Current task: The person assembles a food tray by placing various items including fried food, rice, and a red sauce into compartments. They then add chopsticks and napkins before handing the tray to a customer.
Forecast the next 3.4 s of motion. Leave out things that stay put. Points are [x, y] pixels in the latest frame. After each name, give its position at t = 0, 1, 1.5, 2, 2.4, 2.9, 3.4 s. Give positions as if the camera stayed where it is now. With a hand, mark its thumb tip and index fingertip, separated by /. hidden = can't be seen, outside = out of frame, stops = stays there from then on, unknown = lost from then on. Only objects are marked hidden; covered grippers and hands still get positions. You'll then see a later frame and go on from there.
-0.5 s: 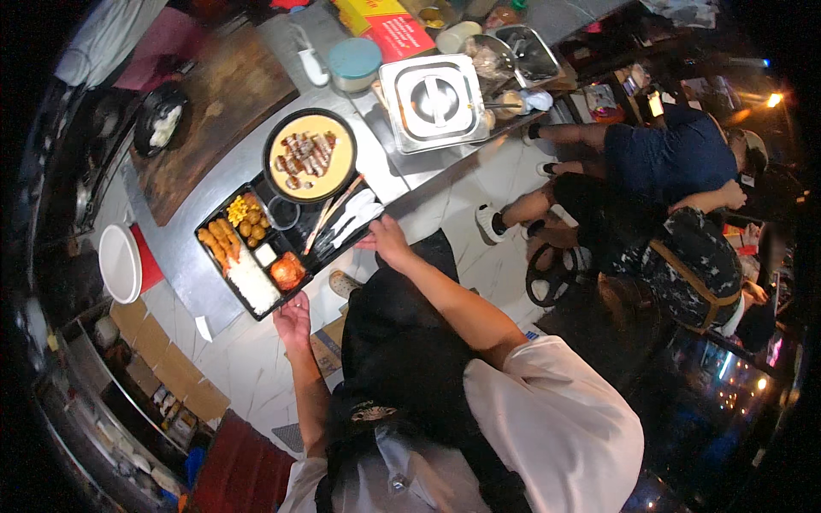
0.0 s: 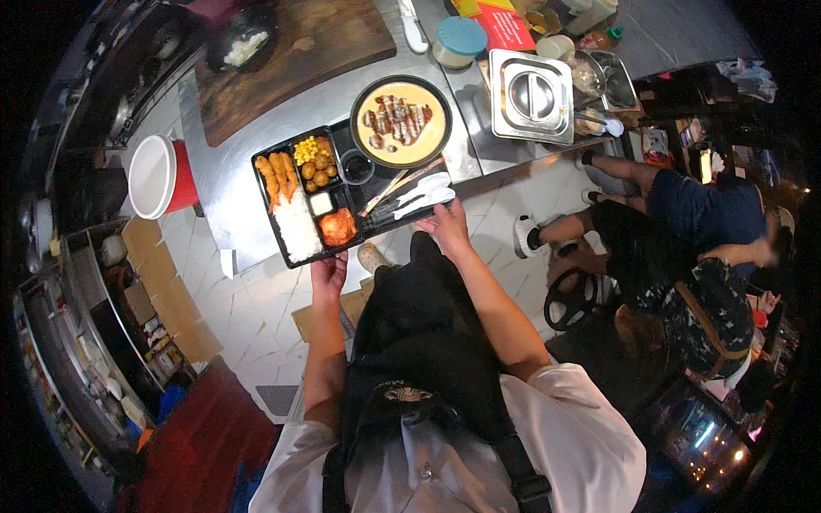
black serving tray loaded with food: [358, 187] [360, 185] [361, 186] [360, 185] [339, 181] [341, 185] [353, 197]
left hand: [316, 240]/[326, 233] [334, 257]/[333, 240] [362, 249]/[353, 237] [337, 254]/[343, 240] [297, 233]/[309, 219] [295, 230]/[312, 219] [299, 237]/[314, 225]
right hand: [433, 203]/[435, 189] [436, 218]/[438, 201] [441, 222]/[435, 205] [450, 180]/[425, 187] [429, 166]/[406, 172] [432, 169]/[412, 172] [444, 171]/[424, 173]

